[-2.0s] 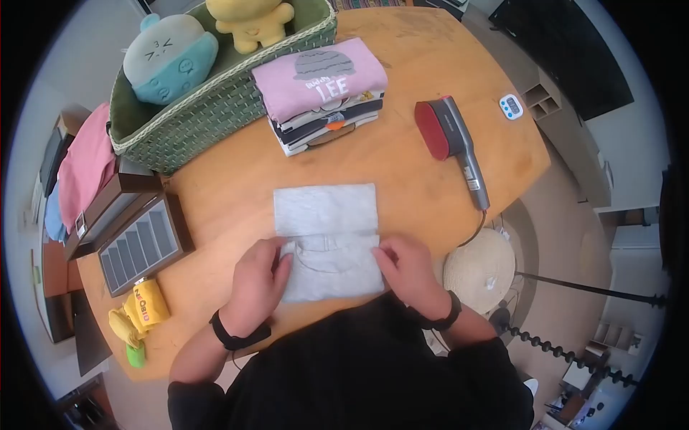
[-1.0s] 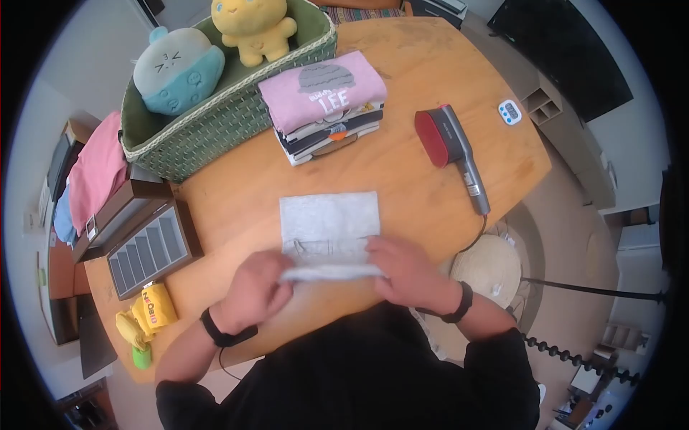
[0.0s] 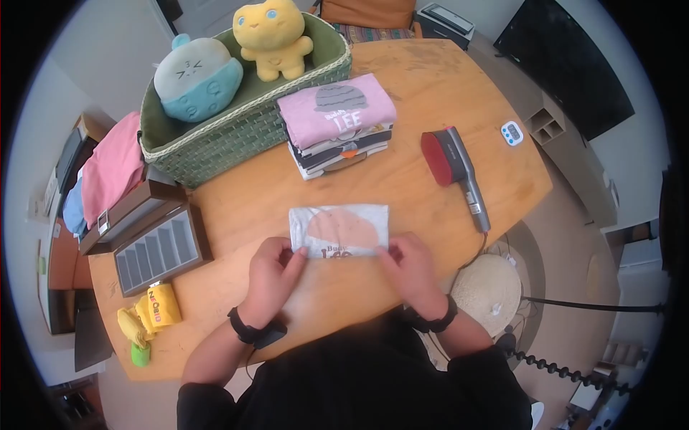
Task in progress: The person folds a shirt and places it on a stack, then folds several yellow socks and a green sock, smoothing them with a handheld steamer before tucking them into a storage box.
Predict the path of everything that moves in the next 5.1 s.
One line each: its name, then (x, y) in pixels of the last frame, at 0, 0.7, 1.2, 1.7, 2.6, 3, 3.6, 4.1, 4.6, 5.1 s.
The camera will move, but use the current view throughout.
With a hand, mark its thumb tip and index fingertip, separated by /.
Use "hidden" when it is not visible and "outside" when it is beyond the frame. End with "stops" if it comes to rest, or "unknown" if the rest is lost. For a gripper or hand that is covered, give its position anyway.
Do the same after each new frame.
light grey Buddy Lee shirt: (339, 231) (341, 238) (338, 234) (341, 234) (342, 233) (340, 235) (346, 243) (350, 101) (340, 110) (347, 111)
left hand: (300, 251)/(293, 251) (289, 240)/(287, 255) (295, 234)/(290, 249) (304, 268)/(295, 267) (285, 254)/(282, 248) (311, 230)/(307, 208) (310, 247)/(304, 232) (300, 75)/(279, 72) (287, 103)/(266, 99) (313, 130)/(302, 107)
right hand: (380, 250)/(388, 247) (389, 244)/(393, 248) (389, 242)/(392, 247) (389, 256)/(393, 253) (396, 253)/(398, 244) (371, 235)/(367, 208) (377, 233)/(378, 217) (383, 65)/(379, 55) (372, 76)/(373, 69) (379, 82)/(377, 75)

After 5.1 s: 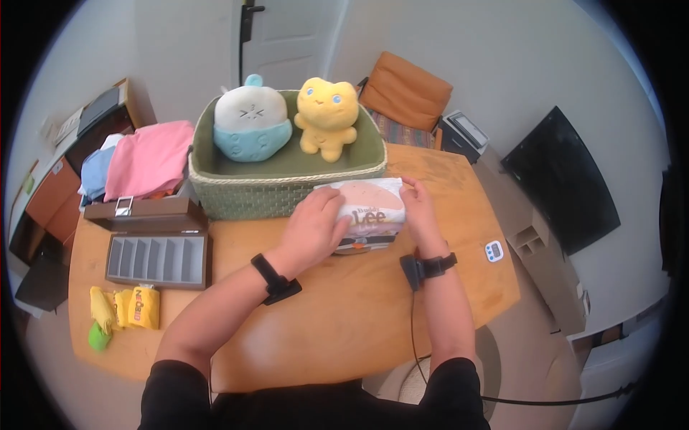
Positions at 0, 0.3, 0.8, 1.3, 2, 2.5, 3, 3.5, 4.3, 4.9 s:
yellow NEOBID socks: (144, 307) (144, 307) (146, 299) (277, 324) (312, 334) (312, 324) (309, 326) (314, 324) (308, 327) (308, 326)
left hand: (344, 219)/(342, 199) (334, 241)/(325, 211) (144, 305)/(125, 291) (272, 340)/(255, 307) (304, 338)/(305, 325) (303, 349)/(305, 337) (290, 338)/(294, 325) (288, 331)/(281, 297) (274, 315)/(265, 319) (263, 312)/(256, 322)
right hand: (399, 191)/(399, 183) (411, 200)/(415, 186) (329, 324)/(325, 322) (297, 327)/(293, 316) (317, 337)/(314, 324) (332, 351)/(329, 342) (333, 334)/(338, 330) (329, 340)/(326, 322) (352, 340)/(355, 333) (353, 321)/(362, 323)

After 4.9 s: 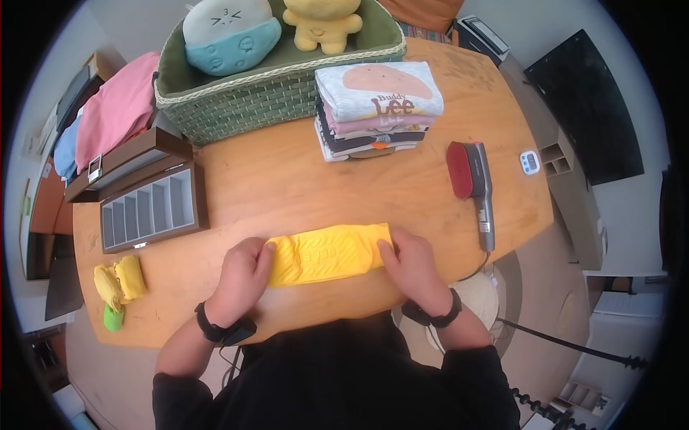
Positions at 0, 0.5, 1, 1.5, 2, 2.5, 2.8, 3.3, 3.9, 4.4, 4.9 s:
yellow NEOBID socks: (326, 254) (325, 255) (320, 259) (325, 230) (329, 239) stops
grey and red handheld steamer: (475, 185) (475, 185) (475, 185) (475, 185) (475, 185) (475, 185) (475, 185) (475, 185) (475, 180) (432, 215) (412, 225)
left hand: (269, 245)/(264, 259) (268, 248)/(264, 258) (268, 263)/(264, 258) (265, 270)/(265, 263) (289, 287)/(281, 279) (283, 284)/(279, 285) (296, 288)/(289, 287) (333, 306)/(339, 256) (347, 308)/(359, 259) (291, 314)/(294, 276) (281, 321)/(283, 286)
right hand: (381, 243)/(392, 245) (382, 244)/(391, 240) (378, 243)/(378, 231) (403, 236)/(395, 229) (396, 242)/(387, 231) (398, 240)/(391, 234) (383, 250)/(376, 238) (379, 247)/(378, 206) (474, 214)/(485, 208) (446, 277)/(458, 239) (429, 281)/(434, 244)

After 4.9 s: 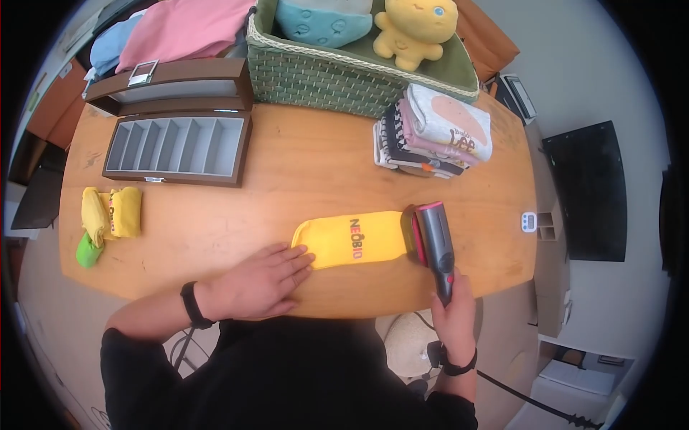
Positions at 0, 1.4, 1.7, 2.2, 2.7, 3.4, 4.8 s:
grey and red handheld steamer: (434, 245) (319, 275) (367, 255) (437, 253) (432, 238) (414, 254) (488, 229)
left hand: (294, 304)/(308, 269) (277, 314)/(282, 302) (311, 274)/(311, 269) (308, 275)/(305, 272) (347, 266)/(354, 258) (344, 266)/(355, 260) (310, 259)/(318, 253)
right hand: (436, 297)/(450, 266) (362, 313)/(358, 275) (392, 302)/(398, 269) (440, 300)/(455, 270) (435, 288)/(451, 258) (418, 307)/(433, 275) (357, 271)/(355, 237)

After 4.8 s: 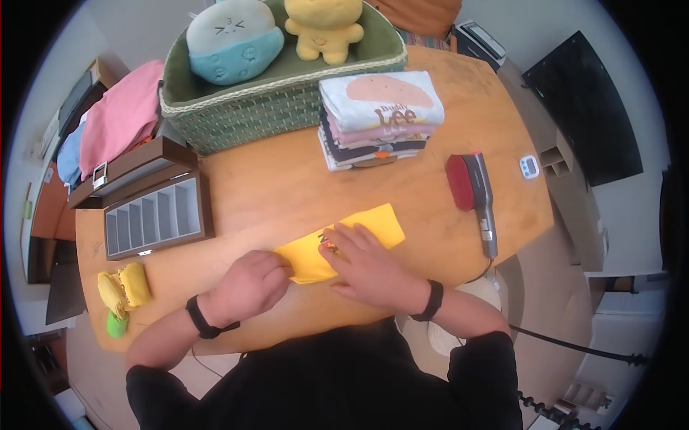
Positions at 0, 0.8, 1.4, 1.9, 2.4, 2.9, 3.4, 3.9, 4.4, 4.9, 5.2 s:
yellow NEOBID socks: (336, 244) (339, 247) (348, 248) (371, 249) (359, 249) (351, 256) (338, 263) (339, 265) (341, 263) (349, 260) (353, 255)
left hand: (285, 285)/(289, 278) (290, 238)/(285, 230) (352, 257)/(346, 232) (338, 262)/(347, 252) (340, 265)/(331, 253) (336, 274)/(329, 266) (331, 277)/(322, 270) (332, 273)/(325, 267) (335, 267)/(330, 258) (340, 260)/(330, 255) (346, 251)/(338, 246)
right hand: (339, 282)/(323, 252) (376, 244)/(382, 223) (365, 259)/(351, 247) (398, 248)/(401, 230) (384, 238)/(391, 221) (370, 239)/(377, 224) (350, 268)/(349, 251) (352, 270)/(347, 261) (359, 255)/(356, 248) (372, 240)/(363, 235) (378, 239)/(368, 233)

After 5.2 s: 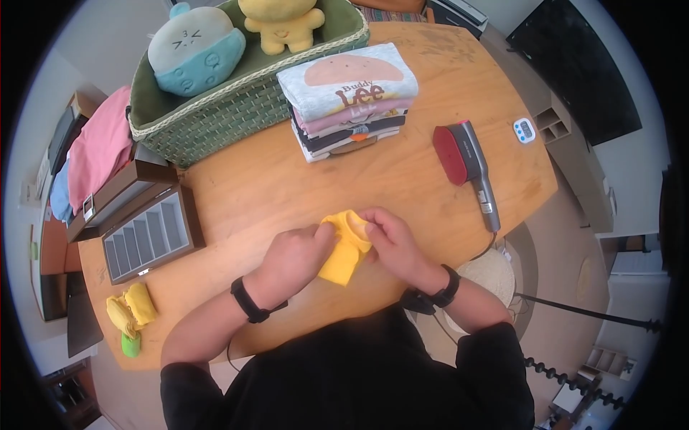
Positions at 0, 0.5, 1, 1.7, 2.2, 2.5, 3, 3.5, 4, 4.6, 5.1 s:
yellow NEOBID socks: (344, 246) (341, 250) (337, 250) (338, 253) (334, 255) stops
left hand: (333, 243)/(324, 239) (328, 247)/(326, 236) (315, 256)/(320, 251) (321, 274)/(323, 266) (320, 266)/(318, 259) (323, 262)/(328, 256) (326, 255)/(329, 242) (323, 248)/(324, 242) (317, 236)/(319, 239) (324, 260)/(319, 247) (324, 255)/(318, 240)
right hand: (366, 227)/(354, 221) (352, 243)/(347, 231) (350, 238)/(345, 229) (350, 238)/(343, 232) (346, 252)/(339, 243) (342, 271)/(339, 251) (346, 270)/(345, 262) (342, 269)/(335, 259) (340, 252)/(345, 246) (339, 251)/(343, 246) (346, 241)/(342, 242)

